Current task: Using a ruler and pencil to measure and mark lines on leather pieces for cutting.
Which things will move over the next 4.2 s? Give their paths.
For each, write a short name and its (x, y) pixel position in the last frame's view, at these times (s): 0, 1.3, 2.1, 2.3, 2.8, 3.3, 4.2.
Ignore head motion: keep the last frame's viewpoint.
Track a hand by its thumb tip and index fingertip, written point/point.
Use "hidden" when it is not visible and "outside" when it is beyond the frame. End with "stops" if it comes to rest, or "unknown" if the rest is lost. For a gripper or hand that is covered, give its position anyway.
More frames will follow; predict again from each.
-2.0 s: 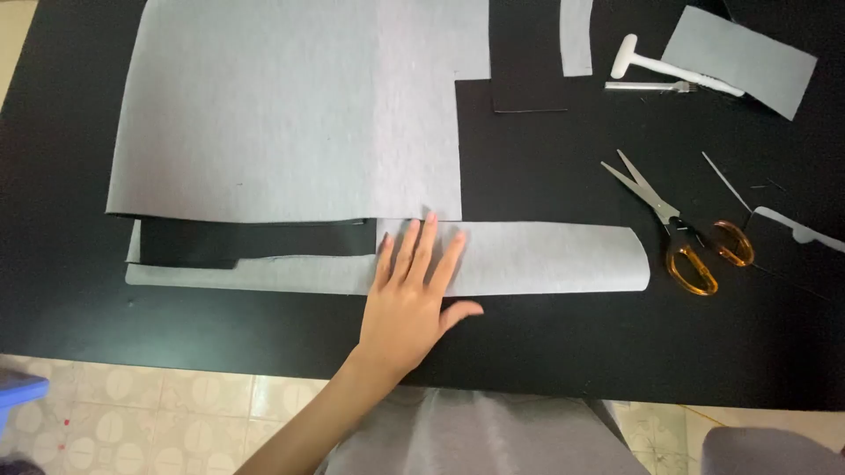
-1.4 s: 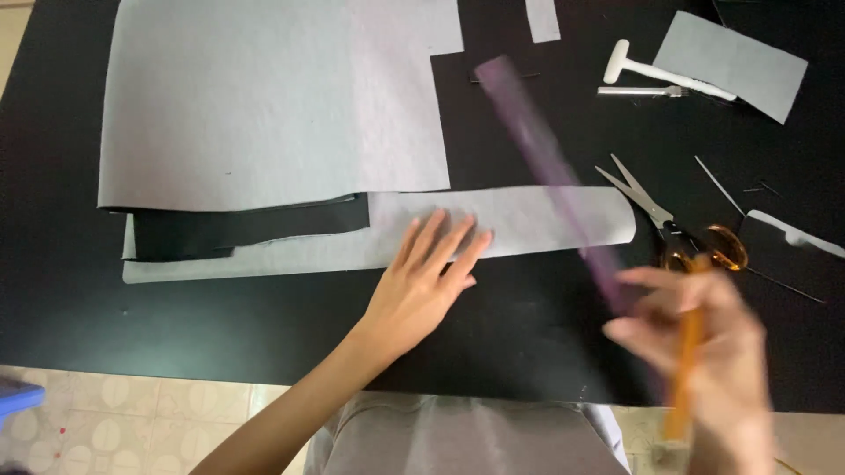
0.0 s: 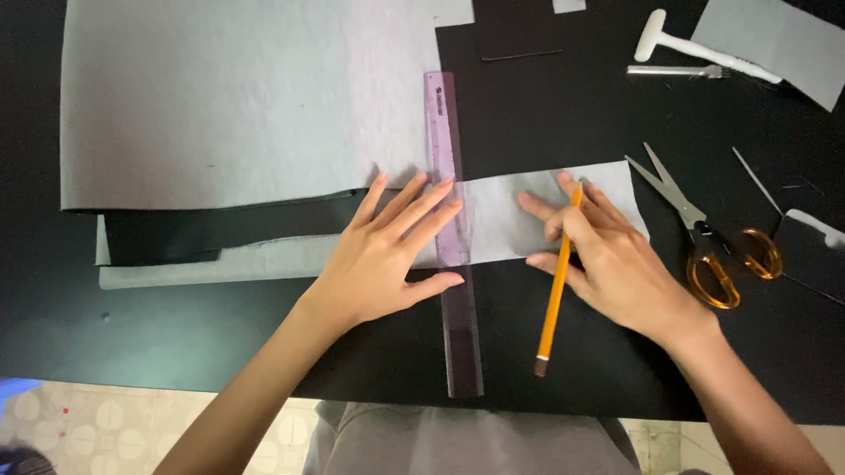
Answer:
translucent purple ruler: (452, 235) (460, 245) (458, 237) (465, 237) (403, 223) (400, 209) (420, 200)
orange pencil: (558, 280) (563, 269) (673, 190) (680, 189) (647, 178) (669, 196) (611, 308)
long grey-backed leather piece: (383, 235) (387, 236) (392, 235) (397, 236) (396, 234) stops
left hand: (463, 273)/(458, 203) (472, 285)/(465, 215) (477, 278)/(456, 204) (492, 237)/(464, 150) (488, 183)/(465, 175) (534, 267)/(559, 197) (493, 252)/(487, 177)
right hand: (531, 263)/(558, 238) (532, 246)/(529, 209) (630, 197)/(692, 168) (628, 188)/(689, 167) (611, 162)/(663, 152) (602, 187)/(658, 186) (567, 292)/(582, 226)

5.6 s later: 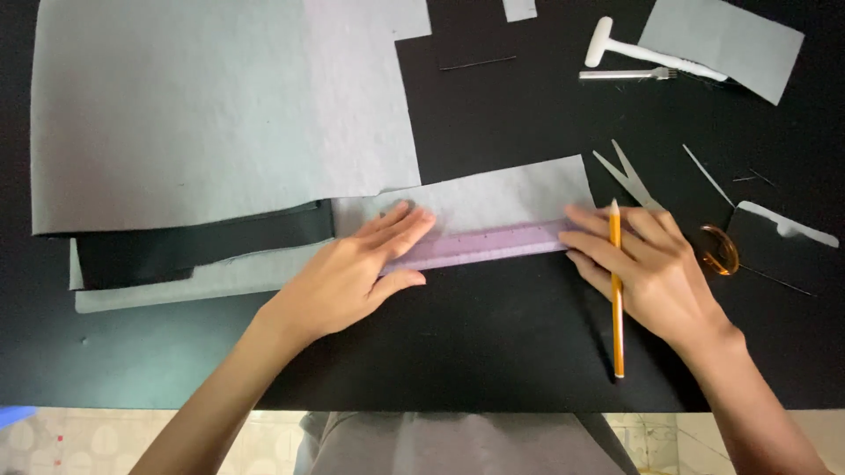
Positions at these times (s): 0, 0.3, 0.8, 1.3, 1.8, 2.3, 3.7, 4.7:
translucent purple ruler: (508, 241) (515, 265) (519, 262) (518, 266) (515, 268) (518, 222) (550, 222) (615, 206)
orange pencil: (617, 290) (646, 323) (638, 325) (641, 324) (638, 323) (627, 272) (593, 263) (661, 245)
long grey-backed leather piece: (354, 237) (354, 237) (354, 237) (351, 238) (360, 222) (373, 210) stops
left hand: (420, 280)/(431, 215) (435, 304)/(457, 242) (450, 335)/(464, 249) (415, 214)/(393, 188) (414, 176)/(395, 182) (410, 159)/(443, 167) (552, 295)/(557, 187) (514, 294)/(480, 202)
right hand: (577, 246)/(568, 234) (605, 271)/(592, 261) (604, 265)/(592, 250) (610, 264)/(593, 250) (599, 263)/(595, 255) (593, 218)/(582, 209) (607, 210)/(572, 184) (665, 219)/(655, 159)

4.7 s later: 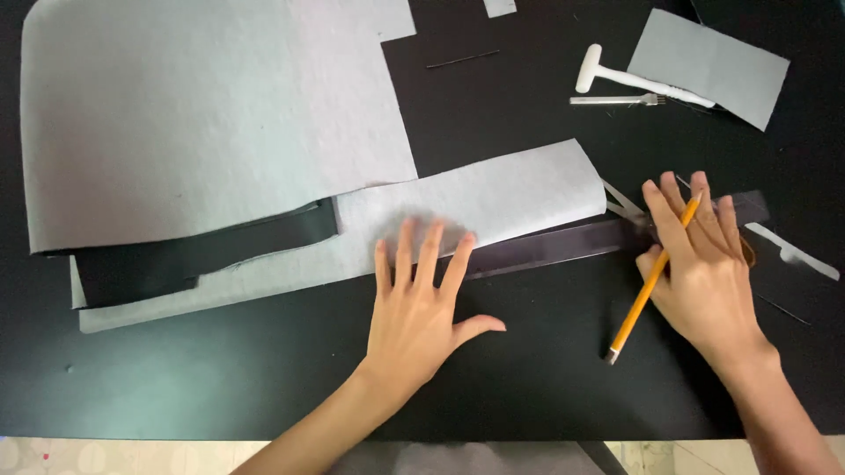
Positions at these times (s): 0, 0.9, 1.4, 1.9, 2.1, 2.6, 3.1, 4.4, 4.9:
translucent purple ruler: (607, 236) (673, 224) (696, 194) (693, 181) stops
orange pencil: (655, 277) (753, 294) (707, 264) (574, 250) (569, 229) (545, 300) (533, 325) (540, 334) (543, 337)
long grey-backed leather piece: (359, 235) (359, 235) (346, 242) (307, 249) stops
left hand: (506, 326)/(471, 235) (471, 285)/(456, 207) (400, 272)/(397, 221) (417, 307)/(399, 243) (483, 332)/(476, 245) (485, 327)/(468, 245) (477, 321)/(482, 239) (472, 330)/(489, 255) (478, 324)/(485, 252)
right hand: (658, 250)/(647, 191) (720, 239)/(722, 216) (678, 215)/(688, 179) (532, 224)/(544, 184) (532, 225)/(549, 181) (514, 258)/(506, 233) (492, 291)/(482, 252) (495, 307)/(492, 248) (501, 305)/(499, 260)

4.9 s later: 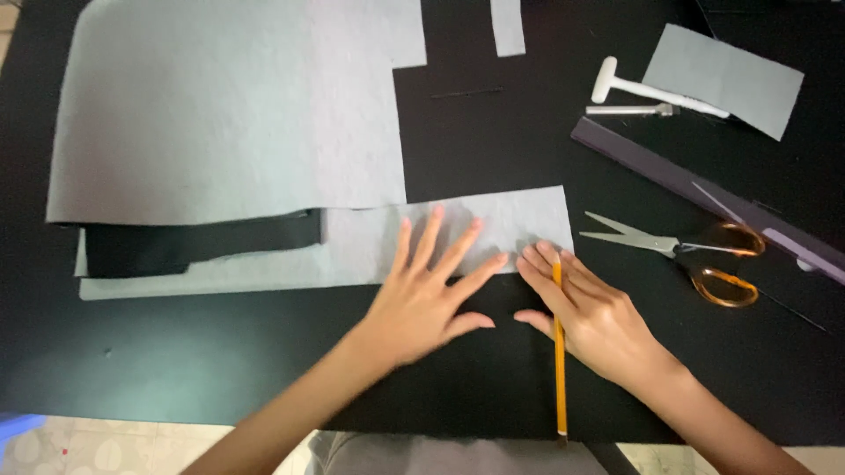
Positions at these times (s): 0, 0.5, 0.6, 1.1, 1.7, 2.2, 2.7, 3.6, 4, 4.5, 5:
translucent purple ruler: (714, 201) (714, 201) (714, 201) (714, 201) (714, 201) (716, 204) (715, 182) (555, 269) (548, 277) (549, 286) (554, 283)
orange pencil: (560, 347) (626, 307) (662, 293) (684, 285) (810, 192) (773, 249) (794, 287) (639, 350) (641, 340) (648, 333) (643, 330)
scissors with amber handles: (673, 247) (673, 247) (673, 247) (670, 255) (807, 179) (822, 188) stops
left hand: (496, 331)/(507, 260) (537, 327)/(521, 257) (540, 330)/(524, 257) (547, 334)/(531, 261) (545, 335)/(529, 259) (546, 333)/(528, 259) (547, 333)/(527, 257) (441, 289)/(471, 270) (443, 288)/(461, 275) (486, 319)/(475, 247) (488, 339)/(487, 250)
right hand: (520, 314)/(519, 268) (593, 281)/(597, 238) (630, 268)/(640, 233) (649, 263)/(680, 264) (795, 179)/(809, 172) (747, 232)/(783, 237) (773, 219)/(770, 223) (594, 292)/(632, 320) (586, 305)/(620, 323) (589, 307)/(623, 310) (589, 302)/(627, 314)

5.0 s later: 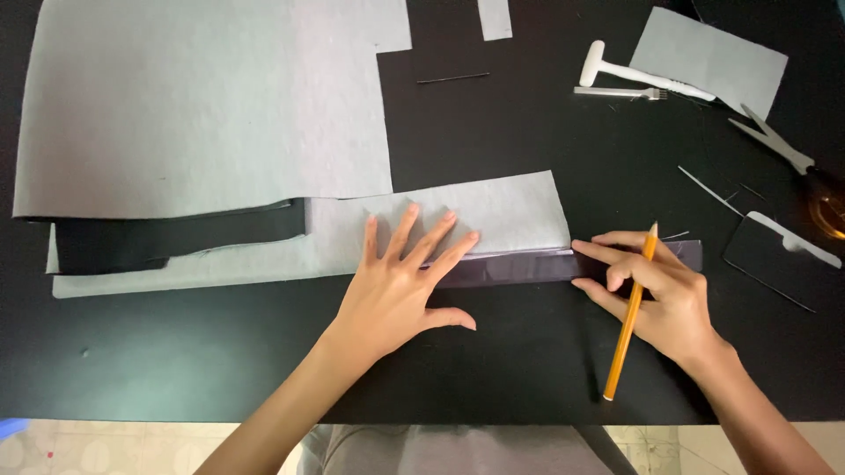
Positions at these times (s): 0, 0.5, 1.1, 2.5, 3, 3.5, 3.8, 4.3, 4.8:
translucent purple ruler: (543, 267) (535, 266) (528, 265) (539, 256) (513, 264) (532, 266) (541, 264) (547, 260) (550, 253)
orange pencil: (631, 311) (619, 311) (610, 305) (576, 314) (579, 293) (597, 275) (605, 257) (611, 247) (730, 127)
left hand: (478, 326)/(475, 235) (468, 298)/(473, 234) (481, 301)/(498, 245) (494, 299)/(509, 247) (503, 241)/(520, 216) (540, 268)/(529, 219) (560, 267)/(538, 200) (561, 273)/(537, 192) (566, 271)/(540, 193)
right hand: (578, 286)/(615, 296) (575, 282)/(600, 282) (574, 279)/(590, 272) (543, 299)/(572, 281) (544, 278)/(571, 259) (563, 258)/(564, 225) (564, 225)/(571, 210) (577, 201)/(579, 197) (713, 93)/(730, 78)

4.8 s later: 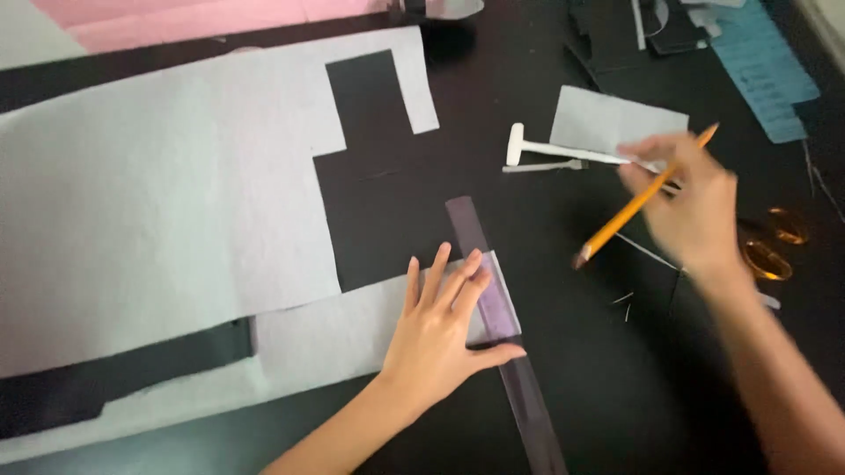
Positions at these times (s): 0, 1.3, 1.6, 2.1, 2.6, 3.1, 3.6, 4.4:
translucent purple ruler: (504, 336) (500, 338) (483, 341) (412, 324) (362, 319) (398, 296) (526, 277) (607, 260)
orange pencil: (646, 195) (399, 98) (466, 65) (604, 119) (521, 278) (531, 271) (621, 328) (705, 271)
small black leather rectangle: (371, 111) (368, 113) (396, 128) (476, 190) (445, 282) (456, 287) (417, 283) (446, 251)
left hand: (523, 353)/(485, 278) (516, 350)/(479, 278) (497, 344)/(461, 268) (414, 306)/(396, 248) (329, 268)/(346, 260) (418, 300)/(388, 259) (484, 334)/(497, 296) (424, 242)/(414, 236)
right hand: (624, 167)/(635, 154) (406, 152)/(425, 107) (445, 116)/(468, 78) (530, 155)/(549, 137) (502, 268)/(509, 265) (478, 244)/(515, 256) (519, 250)/(491, 228) (593, 217)/(571, 229)

